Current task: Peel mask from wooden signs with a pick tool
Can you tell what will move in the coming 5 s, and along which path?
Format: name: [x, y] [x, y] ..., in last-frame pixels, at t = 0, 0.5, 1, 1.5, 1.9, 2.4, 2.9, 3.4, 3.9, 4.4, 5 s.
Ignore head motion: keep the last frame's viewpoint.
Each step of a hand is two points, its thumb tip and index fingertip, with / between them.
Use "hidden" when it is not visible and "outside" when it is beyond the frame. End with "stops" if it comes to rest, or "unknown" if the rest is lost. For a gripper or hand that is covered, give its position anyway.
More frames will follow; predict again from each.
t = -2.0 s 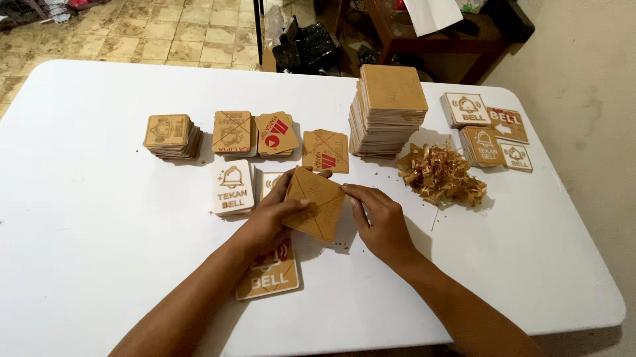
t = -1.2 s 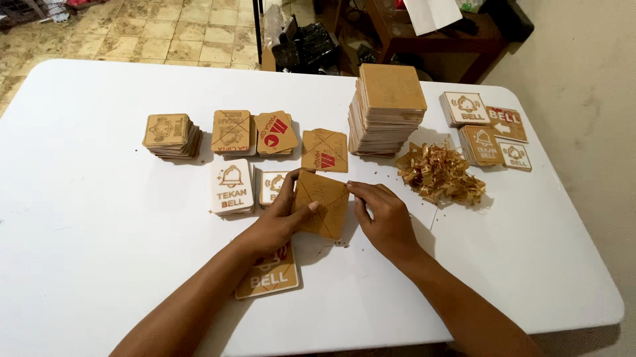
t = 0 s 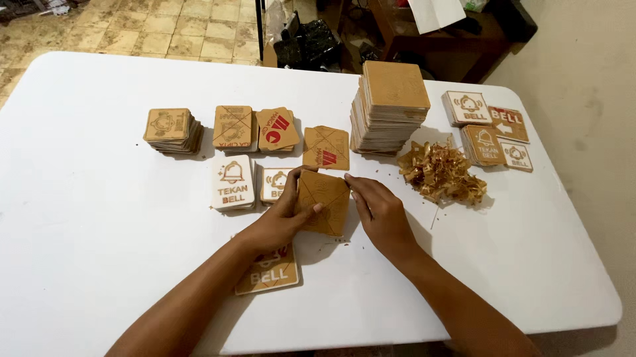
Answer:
square sign with brown paper mask: [323, 202] [323, 203] [324, 203] [326, 206] [324, 208] [323, 205] [328, 211] [333, 194] [330, 187] [325, 184] [328, 189]
thin metal pick tool: hidden hidden hidden [350, 185] [358, 194] [369, 199] [377, 204] [383, 204] [403, 195] [453, 182] [386, 200]
thin strip of brown masking paper: hidden hidden hidden hidden hidden [351, 181] [347, 183] [365, 188] [376, 185] [416, 178] hidden
left hand: [329, 204]/[326, 170] [328, 204]/[325, 170] [329, 204]/[329, 170] [329, 207]/[329, 174] [325, 205]/[327, 175] [321, 204]/[323, 171] [321, 208]/[326, 180] [331, 225]/[317, 177] [319, 199]/[312, 176] stops
right hand: [356, 191]/[346, 177] [360, 195]/[345, 179] [362, 190]/[347, 179] [360, 192]/[345, 181] [360, 197]/[344, 187] [373, 192]/[361, 183] [383, 180]/[376, 166] [393, 178]/[390, 165] [418, 167]/[418, 156] [483, 157]/[488, 145] [337, 217]/[336, 215]

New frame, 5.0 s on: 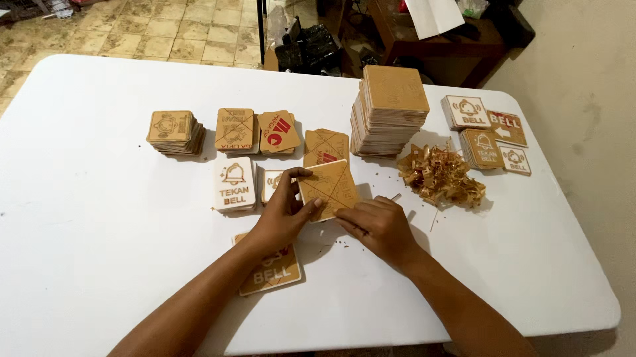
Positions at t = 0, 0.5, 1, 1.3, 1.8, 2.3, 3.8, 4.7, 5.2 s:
thin metal pick tool: [386, 201] [387, 200] [399, 189] [411, 187] [459, 183] [486, 166] [396, 193] [483, 195] [489, 190]
right hand: [337, 218]/[336, 216] [343, 216]/[341, 214] [382, 182]/[385, 181] [393, 174]/[396, 174] [447, 157]/[451, 160] [478, 147]/[483, 142] [392, 197]/[376, 163] [428, 180]/[434, 157] [425, 173]/[437, 145]

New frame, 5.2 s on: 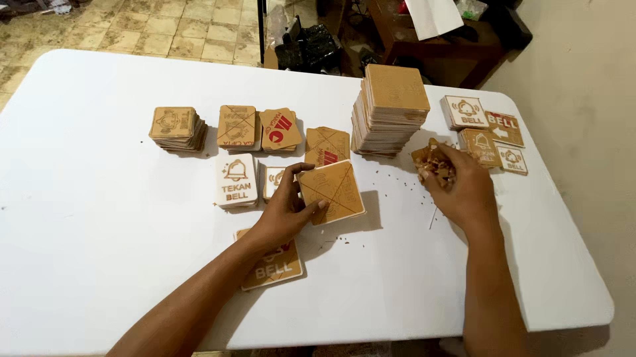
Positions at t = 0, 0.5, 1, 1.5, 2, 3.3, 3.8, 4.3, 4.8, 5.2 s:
square sign with brown paper mask: [331, 192] [332, 192] [331, 193] [331, 193] [331, 193] [330, 196] [333, 205] [332, 205] [336, 218] [337, 218]
thin metal pick tool: [490, 189] [499, 182] [512, 159] [515, 167] [478, 170] hidden [364, 190] [371, 195] [374, 197] [376, 194]
clump of peeled brown paper scraps: [437, 165] [427, 200] [440, 189] [466, 179] [448, 189] [459, 194] stops
left hand: [322, 203]/[313, 169] [325, 201]/[313, 172] [324, 200]/[314, 171] [323, 201]/[312, 172] [324, 201]/[313, 173] [325, 203]/[314, 175] [328, 206]/[311, 187] [328, 207]/[311, 189] [330, 222]/[322, 197] [330, 218]/[321, 194]
right hand: [427, 172]/[439, 144] [477, 167]/[491, 143] [493, 162]/[510, 134] [514, 155]/[507, 136] [466, 161]/[462, 153] [439, 208]/[442, 152] [363, 193]/[359, 184] [371, 192]/[360, 182] [361, 196]/[364, 189] [369, 193]/[371, 191]

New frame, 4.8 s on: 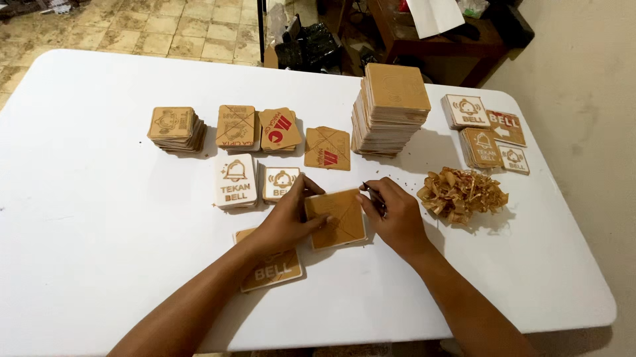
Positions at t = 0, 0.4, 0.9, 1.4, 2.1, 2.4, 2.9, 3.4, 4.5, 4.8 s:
square sign with brown paper mask: [335, 218] [336, 218] [332, 213] [330, 205] [326, 198] stops
thin metal pick tool: [374, 196] [376, 194] [480, 172] [492, 172] [377, 205] [364, 195] hidden hidden [367, 198] [368, 199]
left hand: [329, 222]/[320, 196] [329, 218]/[320, 194] [327, 207]/[312, 191] [324, 199]/[306, 188] [321, 198]/[309, 175] [318, 195]/[304, 179] [320, 194]/[314, 167] stops
right hand: [361, 195]/[363, 189] [368, 192]/[370, 190] [468, 176]/[479, 179] [478, 170]/[485, 164] [372, 209]/[363, 182] [369, 195]/[358, 184] [370, 200]/[354, 196] [370, 201]/[356, 197] [363, 206]/[348, 198] [365, 206]/[348, 198]

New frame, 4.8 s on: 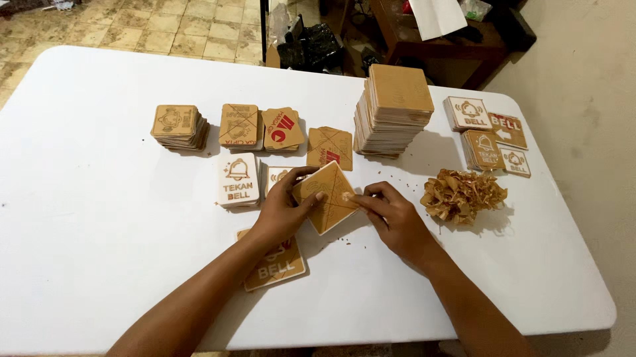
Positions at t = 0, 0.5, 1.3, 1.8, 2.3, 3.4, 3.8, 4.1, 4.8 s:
thin metal pick tool: [370, 199] [492, 201] hidden hidden hidden [405, 193] [493, 207] [499, 188] [365, 200]
left hand: [322, 196]/[319, 169] [322, 194]/[320, 172] [325, 197]/[322, 172] [324, 196]/[323, 170] [323, 197]/[322, 171] [325, 202]/[326, 178] stops
right hand: [367, 206]/[350, 198] [484, 196]/[480, 183] [366, 204]/[357, 198] [366, 209]/[358, 202] [367, 209]/[355, 202] [396, 198]/[380, 184] [483, 204]/[478, 188] [494, 182]/[493, 152] [366, 208]/[356, 201]

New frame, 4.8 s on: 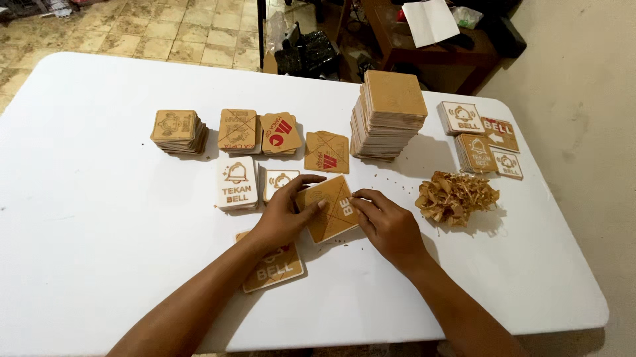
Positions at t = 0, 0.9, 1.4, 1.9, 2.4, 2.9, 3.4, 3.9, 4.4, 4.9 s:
right hand: [363, 209]/[353, 203] [363, 212]/[352, 201] [360, 220]/[345, 211] [471, 217]/[462, 207] [392, 210]/[378, 201] [363, 209]/[350, 200] [363, 212]/[352, 201] [359, 213]/[350, 200] [362, 214]/[347, 203] [471, 191]/[464, 173]

